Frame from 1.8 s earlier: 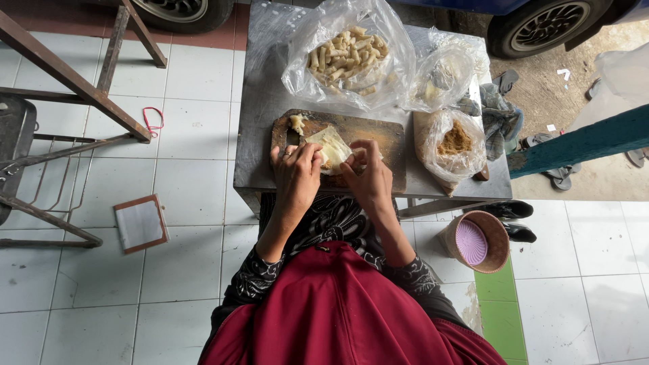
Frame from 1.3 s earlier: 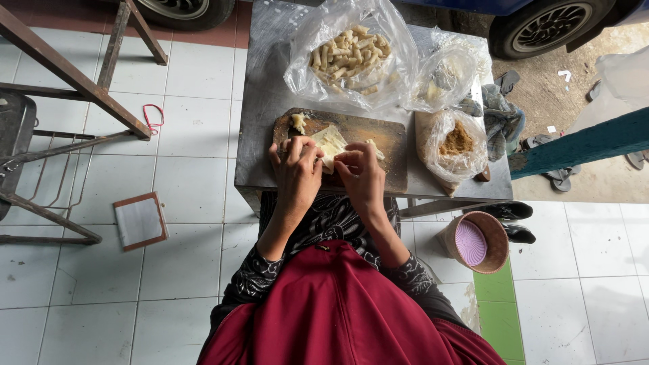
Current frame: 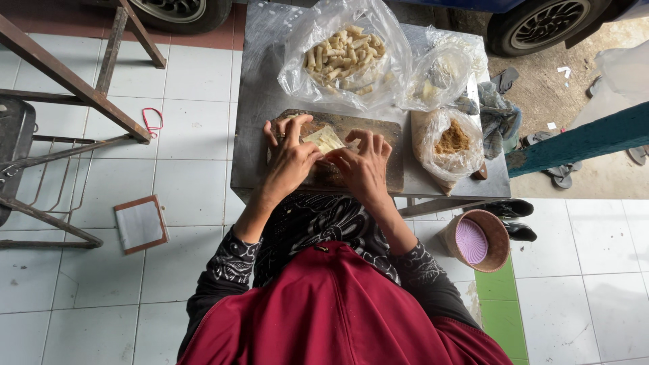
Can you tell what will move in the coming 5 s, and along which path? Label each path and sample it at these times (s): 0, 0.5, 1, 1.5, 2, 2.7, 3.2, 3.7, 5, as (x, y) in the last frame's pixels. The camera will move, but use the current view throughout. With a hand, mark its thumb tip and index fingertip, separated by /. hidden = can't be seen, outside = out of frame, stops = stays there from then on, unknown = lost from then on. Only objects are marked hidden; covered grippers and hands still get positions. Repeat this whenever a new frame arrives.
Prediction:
left hand: (323, 158)/(316, 153) (322, 152)/(315, 152) (323, 155)/(320, 148) (322, 141)/(318, 138) (313, 149)/(312, 141) (316, 150)/(313, 144) (314, 158)/(308, 155) (311, 150)/(299, 153) (303, 151)/(295, 154)
right hand: (328, 163)/(331, 155) (326, 162)/(329, 152) (326, 155)/(331, 144) (328, 149)/(333, 136) (327, 146)/(334, 133) (331, 183)/(332, 176) (376, 73)/(382, 50) (380, 149)/(382, 138) (436, 148)/(443, 129)

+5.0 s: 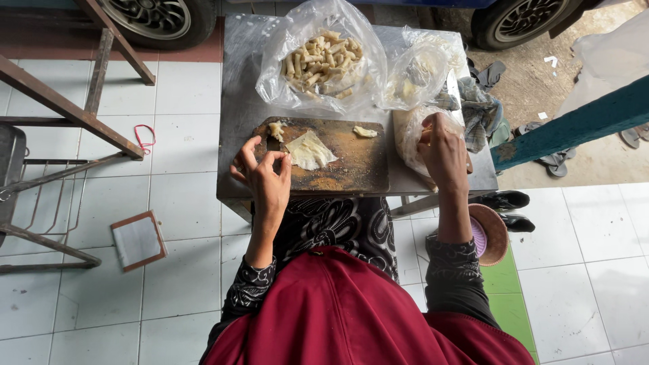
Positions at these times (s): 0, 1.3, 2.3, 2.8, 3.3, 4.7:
left hand: (291, 157)/(283, 160) (304, 156)/(305, 156) (306, 163)/(306, 160) (306, 154)/(301, 153) (310, 156)/(304, 153) (301, 143)/(303, 139)
right hand: (422, 145)/(427, 125) (337, 155)/(345, 134) (318, 153)/(321, 130) (313, 149)/(317, 130) (314, 151)/(320, 140) (309, 138)/(312, 127)

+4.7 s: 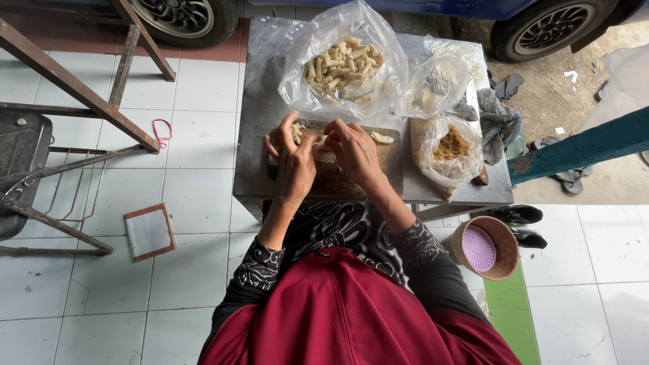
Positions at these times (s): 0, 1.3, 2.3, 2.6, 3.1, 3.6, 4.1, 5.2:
wooden-handled knife: (478, 157) (478, 157) (478, 157) (478, 157) (478, 157) (478, 157) (487, 134) (344, 190)
left hand: (316, 146)/(318, 141) (331, 151)/(326, 146) (327, 160)/(322, 156) (327, 161)/(321, 152) (333, 161)/(332, 152) (312, 167)/(302, 160) (307, 165)/(301, 158) (306, 172)/(307, 171)
right hand: (325, 141)/(328, 131) (338, 147)/(335, 132) (323, 162)/(341, 127) (323, 169)/(343, 126) (331, 168)/(349, 131) (473, 166)/(483, 136) (470, 165)/(487, 132) (357, 218)/(358, 192)

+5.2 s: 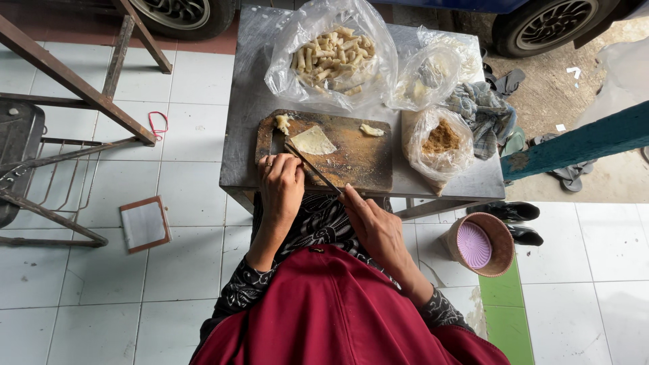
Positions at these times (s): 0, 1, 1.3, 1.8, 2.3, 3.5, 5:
wooden-handled knife: (327, 180) (459, 142) (477, 126) (472, 136) stops
tiny pastry trimming: hidden (302, 151) (325, 157) (345, 166) (346, 172) hidden hidden
left hand: (297, 165)/(298, 163) (306, 153)/(302, 148) (317, 159)/(315, 150) (340, 169)/(339, 157) (346, 170)/(346, 166) (305, 147)/(305, 148) (303, 137)/(301, 143)
right hand: (347, 211)/(348, 185) (469, 181)/(486, 161) (469, 140)/(477, 119) (383, 183)/(387, 165) (382, 160)/(384, 155) (426, 148)/(433, 134) (345, 132)/(353, 115)

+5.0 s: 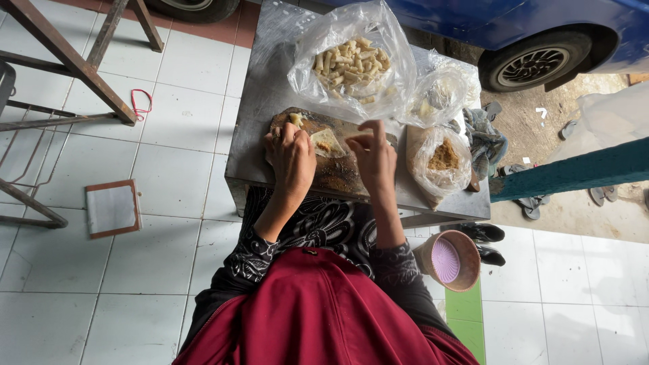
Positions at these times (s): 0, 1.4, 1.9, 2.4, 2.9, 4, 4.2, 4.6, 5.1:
thin pale pastry wrapper: (326, 144) (324, 136) (320, 156) (321, 157) (323, 154) (319, 148) (332, 154) (341, 161) (338, 93)
left hand: (307, 138)/(305, 144) (316, 139)/(315, 134) (312, 164)/(307, 163) (315, 163)/(311, 163) (317, 156)/(312, 155) (314, 137)/(310, 132) (328, 159)/(324, 149) (336, 163)/(328, 157) (331, 96)/(322, 94)
right hand: (349, 139)/(359, 124) (323, 145)/(330, 132) (325, 167)/(327, 159) (322, 173)/(325, 166) (322, 168)/(325, 158) (324, 159)/(330, 147) (332, 159)/(331, 152) (335, 171)/(338, 160) (444, 146)/(459, 128)

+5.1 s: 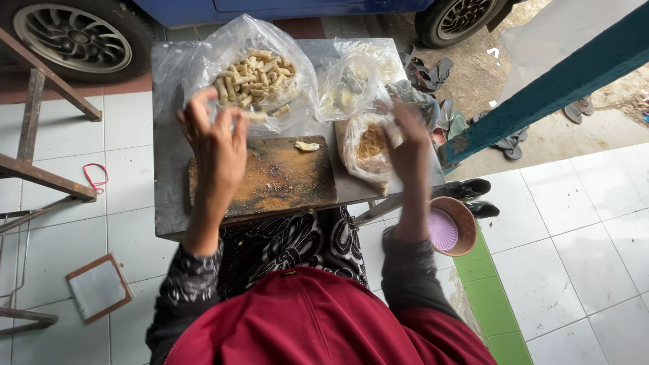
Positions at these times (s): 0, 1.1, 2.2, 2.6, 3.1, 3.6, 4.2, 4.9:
wooden-handled knife: hidden (405, 83) (378, 103) stops
grey-blue cloth rag: (418, 101) (418, 101) (422, 83) (388, 50) (390, 27) (399, 47) (414, 11) (417, 143)
left hand: (249, 119)/(238, 120) (402, 167)/(414, 138) (436, 61)/(406, 72) (368, 2)/(377, 22) outside/(394, 4) (402, 56)/(398, 29) outside (283, 153)/(282, 133)
right hand: (379, 128)/(385, 107) (405, 106)/(420, 92) (439, 63)/(418, 61) (395, 76)/(387, 57) (381, 1)/(372, 14) (384, 41)/outside (432, 84)/(425, 73) (431, 148)/(419, 134)

